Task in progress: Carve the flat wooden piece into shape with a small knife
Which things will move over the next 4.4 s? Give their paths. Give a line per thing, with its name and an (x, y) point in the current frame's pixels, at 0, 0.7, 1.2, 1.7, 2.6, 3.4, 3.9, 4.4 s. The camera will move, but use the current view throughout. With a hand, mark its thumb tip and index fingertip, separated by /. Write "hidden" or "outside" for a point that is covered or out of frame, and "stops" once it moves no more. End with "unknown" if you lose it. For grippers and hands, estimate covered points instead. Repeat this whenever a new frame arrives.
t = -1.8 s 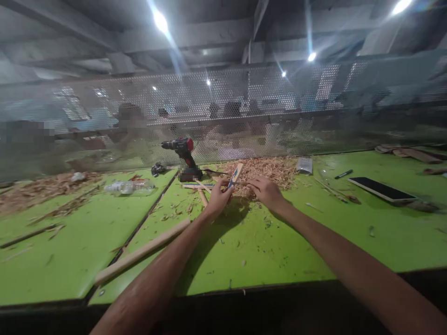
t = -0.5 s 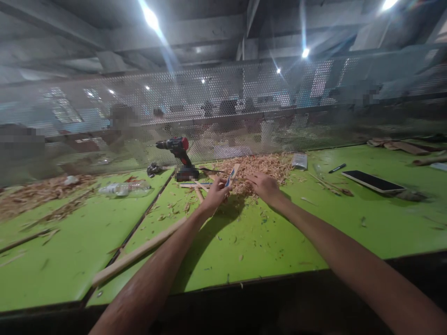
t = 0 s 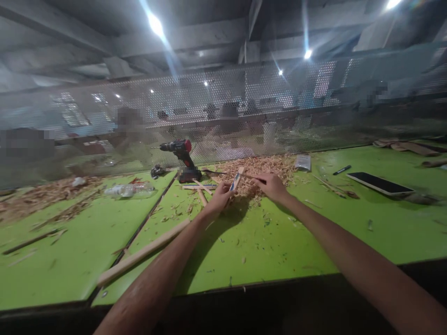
small carving knife: (257, 179) (250, 183) (259, 177) (255, 179) (248, 184) (265, 174) (251, 186) (251, 184)

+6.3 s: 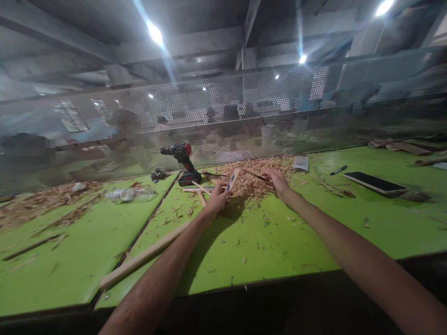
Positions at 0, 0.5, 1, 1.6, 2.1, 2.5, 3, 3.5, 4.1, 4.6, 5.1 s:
flat wooden piece with blue pattern: (232, 181) (234, 183) (226, 185) (233, 188) (234, 186) (233, 187) (233, 186) (237, 186) (240, 188) (234, 184) (235, 182)
small carving knife: (257, 176) (258, 178) (262, 177) (261, 178) (261, 175) (257, 172) (254, 174) (251, 174) (252, 184) (247, 190) (249, 189)
left hand: (234, 191)/(228, 187) (232, 193)/(234, 188) (227, 187)/(223, 181) (228, 183)/(221, 181) (225, 185)/(219, 186) (225, 186)/(216, 185) (223, 187)/(217, 186) (234, 197)/(234, 187) (237, 202)/(243, 189) (234, 193)/(234, 186) (234, 192)/(233, 186)
right hand: (261, 171)/(263, 176) (261, 169)/(264, 177) (256, 176)/(264, 177) (256, 177)/(263, 178) (259, 178)/(256, 172) (257, 180)/(256, 171) (256, 188)/(252, 181) (252, 191)/(247, 182) (243, 187)/(243, 188) (240, 193)/(244, 197) (242, 190)/(240, 190)

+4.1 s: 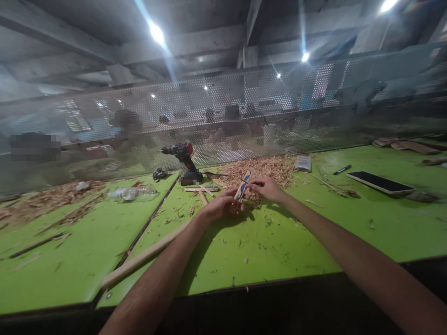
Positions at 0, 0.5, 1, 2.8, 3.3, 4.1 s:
left hand: (239, 202)/(245, 189) (236, 193)/(236, 185) stops
right hand: (244, 186)/(245, 188) (242, 192)/(246, 197) (244, 190)/(241, 190) (245, 186)/(244, 190) stops

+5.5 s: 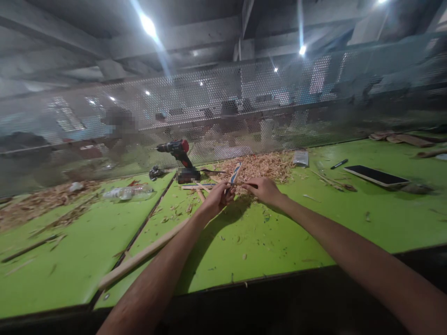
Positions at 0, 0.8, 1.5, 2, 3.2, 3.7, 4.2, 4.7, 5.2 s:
flat wooden piece with blue pattern: (233, 178) (234, 179) (234, 179) (236, 179) (241, 183) stops
small carving knife: (247, 183) (248, 184) (248, 183) (251, 182) (276, 168) (260, 173) stops
right hand: (238, 184)/(242, 190) (242, 182)/(243, 185) (244, 183)/(244, 187) (244, 180)/(246, 186) (264, 166)/(266, 168) (252, 172)/(252, 175) stops

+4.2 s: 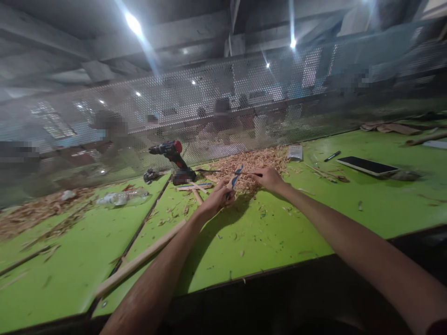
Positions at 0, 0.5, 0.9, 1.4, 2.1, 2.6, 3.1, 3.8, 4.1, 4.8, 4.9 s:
flat wooden piece with blue pattern: (234, 181) (234, 182) (234, 181) (234, 182) (235, 182) (235, 182) (235, 181) (225, 190) stops
left hand: (235, 189)/(231, 184) (235, 189)/(230, 185) (235, 188)/(229, 185) (237, 189)/(230, 186) (238, 190)/(230, 187) (237, 189)/(231, 187) (234, 190)/(231, 188) (236, 178)/(228, 184) (236, 178)/(228, 184) (239, 181)/(230, 186) (239, 181)/(231, 186)
right hand: (245, 173)/(245, 175) (245, 170)/(245, 174) (245, 171)/(246, 174) (247, 171)/(248, 174) (253, 171)/(253, 172) (254, 169)/(254, 170) unknown

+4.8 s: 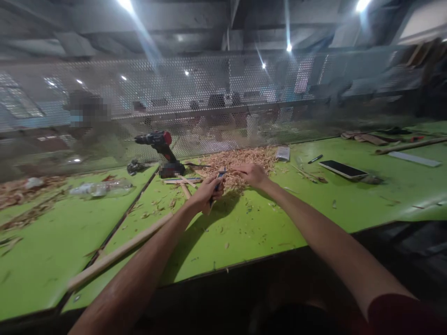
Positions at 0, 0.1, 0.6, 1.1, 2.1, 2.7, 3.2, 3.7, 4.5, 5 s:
flat wooden piece with blue pattern: (216, 187) (216, 186) (219, 186) (219, 186) (217, 186) (221, 185) (216, 185) (214, 188) (219, 188) (207, 184)
small carving knife: (239, 171) (240, 170) (244, 170) (252, 164) (239, 171) (256, 161) (240, 171) (237, 171) (233, 170) (217, 163)
left hand: (229, 177)/(220, 181) (229, 177)/(220, 181) (233, 177)/(222, 181) (233, 180)/(222, 186) (229, 175)/(223, 181) (231, 175)/(225, 184) (229, 173)/(221, 181) (225, 174)/(220, 180) (231, 172)/(222, 180) (218, 166)/(210, 174)
right hand: (230, 169)/(232, 178) (231, 169)/(233, 177) (233, 171)/(236, 175) (247, 163)/(248, 167) (231, 171)/(228, 176) (245, 160)/(243, 163) (233, 171)/(231, 173) unknown

